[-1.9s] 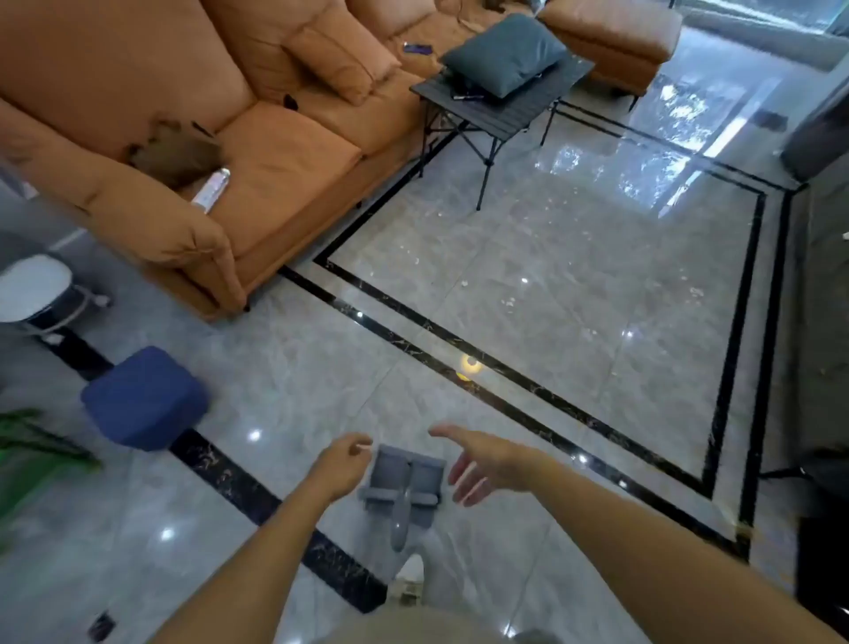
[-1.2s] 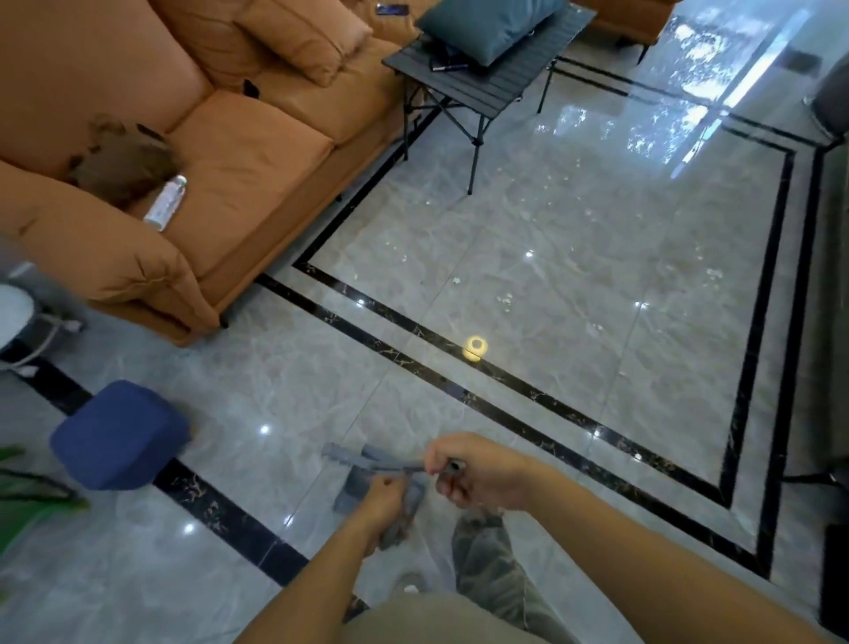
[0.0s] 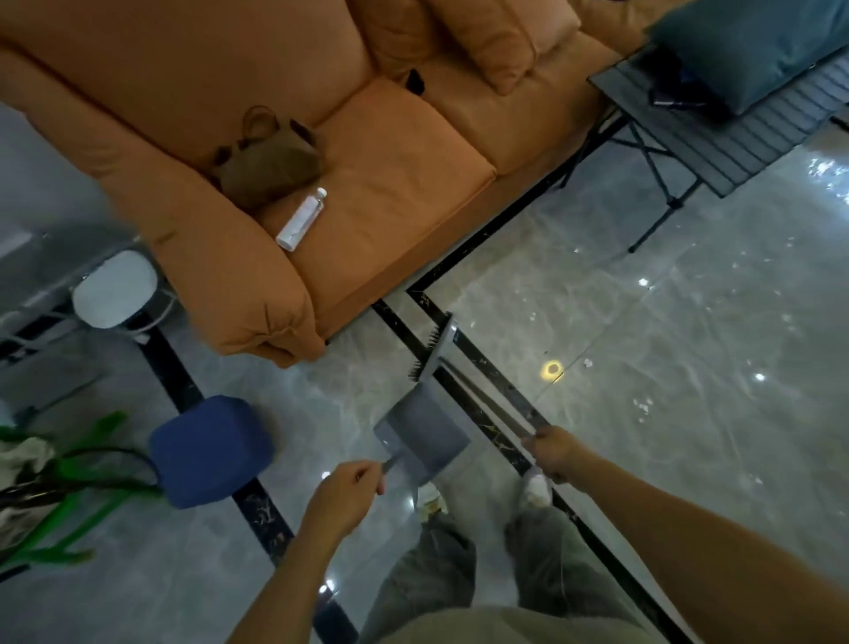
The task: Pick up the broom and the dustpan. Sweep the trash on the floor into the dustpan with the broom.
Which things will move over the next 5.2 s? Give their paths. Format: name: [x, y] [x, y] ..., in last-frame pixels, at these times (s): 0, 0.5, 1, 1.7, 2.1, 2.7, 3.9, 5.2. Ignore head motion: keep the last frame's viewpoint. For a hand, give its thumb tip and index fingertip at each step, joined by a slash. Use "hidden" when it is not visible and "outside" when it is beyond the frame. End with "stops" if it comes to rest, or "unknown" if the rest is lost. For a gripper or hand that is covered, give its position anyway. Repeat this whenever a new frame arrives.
grey broom with metal handle: [475, 392] [421, 316] [533, 314] [516, 232] [535, 260] [570, 285] [581, 296] [552, 322]
grey long-handled dustpan: [422, 434] [378, 345] [428, 302] [492, 229] [505, 201] [504, 186] [527, 193] [551, 194]
left hand: [372, 478]/[378, 497] [366, 402]/[360, 426] [400, 333]/[399, 343] [453, 249]/[444, 260] [462, 210]/[451, 217] [474, 188]/[464, 191] [501, 186]/[492, 189] [520, 178]/[513, 174]
right hand: [526, 443]/[532, 453] [467, 347]/[471, 351] [599, 340]/[603, 348] [548, 265]/[551, 279] [560, 302]/[561, 315] [583, 346]/[576, 358] [558, 341]/[548, 347] [520, 344]/[513, 342]

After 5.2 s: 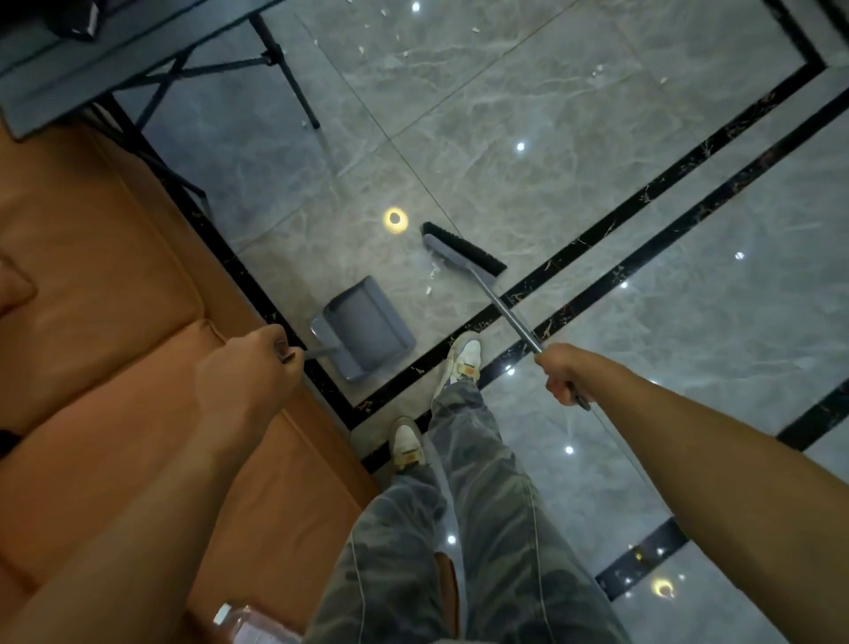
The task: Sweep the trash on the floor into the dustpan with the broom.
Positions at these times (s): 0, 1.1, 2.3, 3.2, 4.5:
grey broom with metal handle: [499, 303] [506, 318] [463, 333] [699, 95] outside
grey long-handled dustpan: [362, 329] [333, 394] [389, 353] [608, 40] outside
white paper scraps: [432, 272] [432, 272] [386, 340] [507, 120] outside
left hand: [284, 349]/[280, 367] [286, 403]/[277, 416] [358, 371]/[338, 398] [553, 99]/[538, 125] outside
right hand: [542, 363]/[540, 373] [590, 383]/[596, 395] [516, 417]/[508, 433] [757, 190]/[743, 212] outside

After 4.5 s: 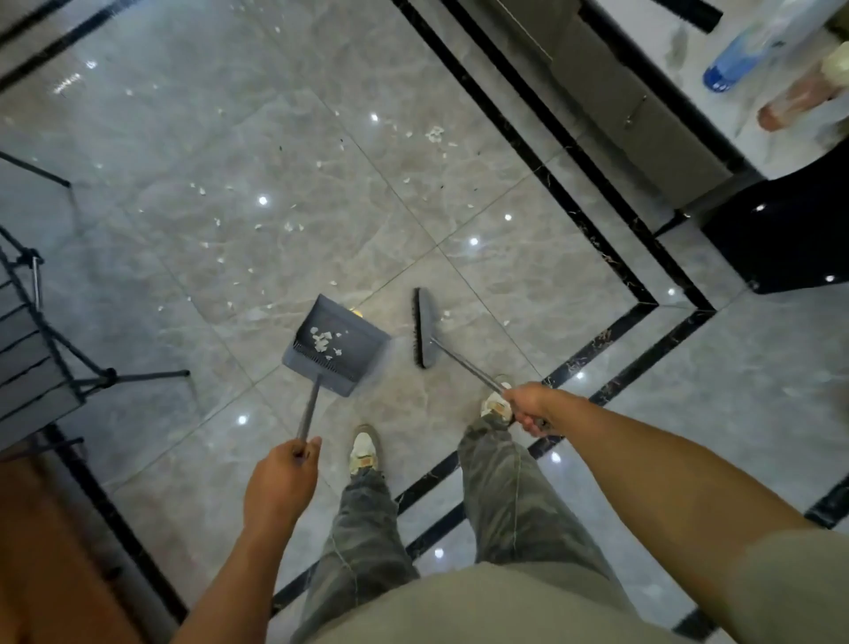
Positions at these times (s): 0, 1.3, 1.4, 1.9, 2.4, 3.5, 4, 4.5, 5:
grey broom with metal handle: [460, 360] [622, 320] [589, 305] [497, 220] [464, 142] [616, 97] [580, 116] [581, 101] [495, 53]
grey long-handled dustpan: [334, 347] [502, 166] [492, 151] [400, 111] [366, 103] [439, 39] [468, 23] [458, 29] [401, 54]
white paper scraps: [325, 343] [496, 157] [486, 142] [392, 98] [355, 89] [429, 27] [461, 8] [452, 16] [393, 41]
left hand: [317, 437]/[315, 453] [453, 216]/[444, 248] [434, 202]/[422, 231] [357, 157]/[347, 183] [328, 153]/[321, 179] [410, 96]/[407, 119] [451, 72]/[450, 98] [426, 84]/[423, 109] [390, 121]/[393, 148]
right hand: [511, 402]/[514, 412] [626, 365]/[615, 372] [591, 344]/[578, 356] [499, 256]/[484, 262] [474, 183]/[461, 180] [612, 138]/[609, 130] [586, 159]/[582, 150] [594, 143]/[587, 136] [526, 83]/[527, 74]

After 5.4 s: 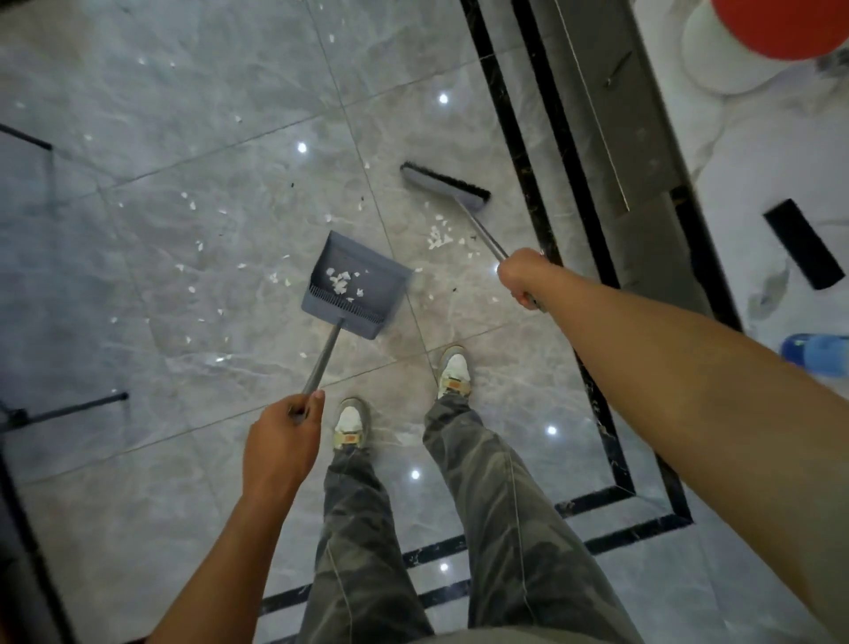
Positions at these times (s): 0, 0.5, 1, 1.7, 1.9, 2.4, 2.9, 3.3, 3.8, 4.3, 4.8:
grey broom with metal handle: [478, 226] [489, 275] [431, 269] [362, 364] [284, 432] [285, 465] [389, 410] [404, 395] [521, 308] [462, 392] [409, 449]
grey long-handled dustpan: [356, 285] [319, 300] [276, 337] [164, 477] [125, 536] [117, 583] [169, 519] [234, 471] [329, 428] [346, 407] [346, 427]
white paper scraps: [341, 281] [304, 301] [261, 337] [148, 484] [110, 547] [104, 592] [155, 523] [221, 470] [319, 420] [337, 399] [336, 424]
left hand: [319, 389]/[322, 417] [287, 401]/[301, 430] [239, 462]/[251, 501] [155, 600]/[173, 641] outside outside [165, 626]/outside [211, 564]/[204, 615] [292, 483]/[282, 512] [315, 419]/[297, 449] [319, 417]/[300, 439]
right hand: [516, 298]/[514, 301] [567, 317]/[572, 328] [488, 319]/[488, 316] [449, 397]/[464, 414] [365, 458]/[380, 473] [358, 475]/[358, 495] [448, 447]/[445, 466] [456, 450]/[457, 464] [537, 365]/[544, 365] [496, 464]/[487, 472] [467, 538]/[463, 551]

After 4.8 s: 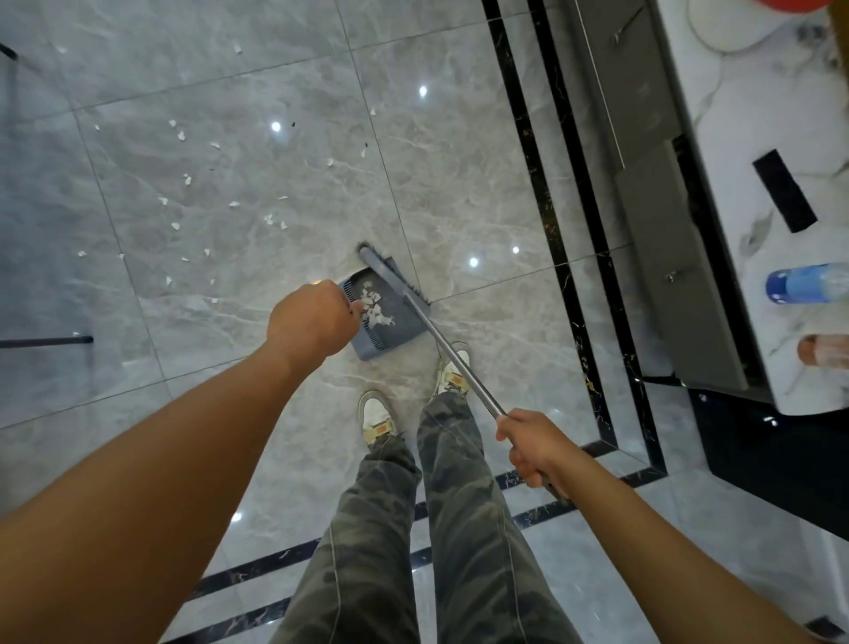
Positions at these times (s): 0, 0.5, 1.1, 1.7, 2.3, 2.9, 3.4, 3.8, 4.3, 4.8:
grey broom with metal handle: [444, 344] [427, 337] [452, 319] [355, 301] [166, 382] outside outside outside outside [7, 346]
grey long-handled dustpan: [385, 313] [378, 317] [371, 315] [254, 368] [33, 530] outside outside outside outside outside
white paper scraps: [374, 309] [368, 315] [363, 315] [249, 374] [34, 537] outside outside outside outside outside
left hand: [358, 300]/[335, 324] [357, 301]/[333, 321] [339, 324]/[323, 352] [220, 429]/[232, 469] [29, 600]/outside outside outside outside outside outside
right hand: [506, 425]/[500, 440] [466, 420]/[463, 436] [506, 401]/[508, 417] [455, 350]/[465, 369] [268, 396]/[284, 412] [65, 373]/[69, 376] outside outside [26, 221]/[50, 229] [50, 283]/[63, 285]

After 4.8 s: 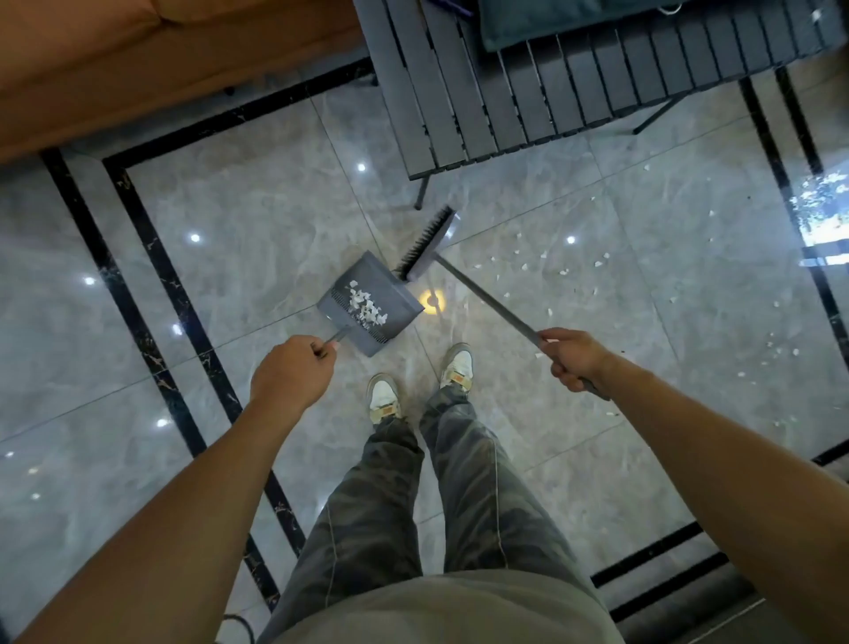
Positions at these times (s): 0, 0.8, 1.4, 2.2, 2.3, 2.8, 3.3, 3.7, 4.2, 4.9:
grey broom with metal handle: [480, 293] [483, 335] [612, 276] [661, 226] [650, 212] [687, 289] [750, 313] [821, 261] [769, 130] [818, 190]
grey long-handled dustpan: [369, 304] [341, 309] [454, 259] [607, 203] [617, 201] [650, 211] [762, 193] [822, 156] [760, 111] [774, 100]
white paper scraps: [365, 307] [337, 311] [451, 262] [604, 202] [614, 202] [648, 211] [758, 194] [816, 157] [757, 107] [772, 97]
left hand: [333, 339]/[320, 371] [312, 346]/[306, 377] [426, 298]/[422, 325] [568, 232]/[554, 258] [572, 228]/[556, 254] [608, 232]/[599, 253] [713, 207]/[703, 224] [773, 162]/[749, 181] [724, 108]/[704, 110] [736, 79]/[715, 75]
right hand: [546, 345]/[537, 338] [568, 365]/[559, 358] [696, 310]/[692, 313] [700, 299]/[689, 305] [681, 279]/[667, 285] [697, 356]/[694, 365] [755, 402]/[742, 404] [802, 350]/[792, 346] [779, 193]/[770, 200] [845, 254]/[846, 258]

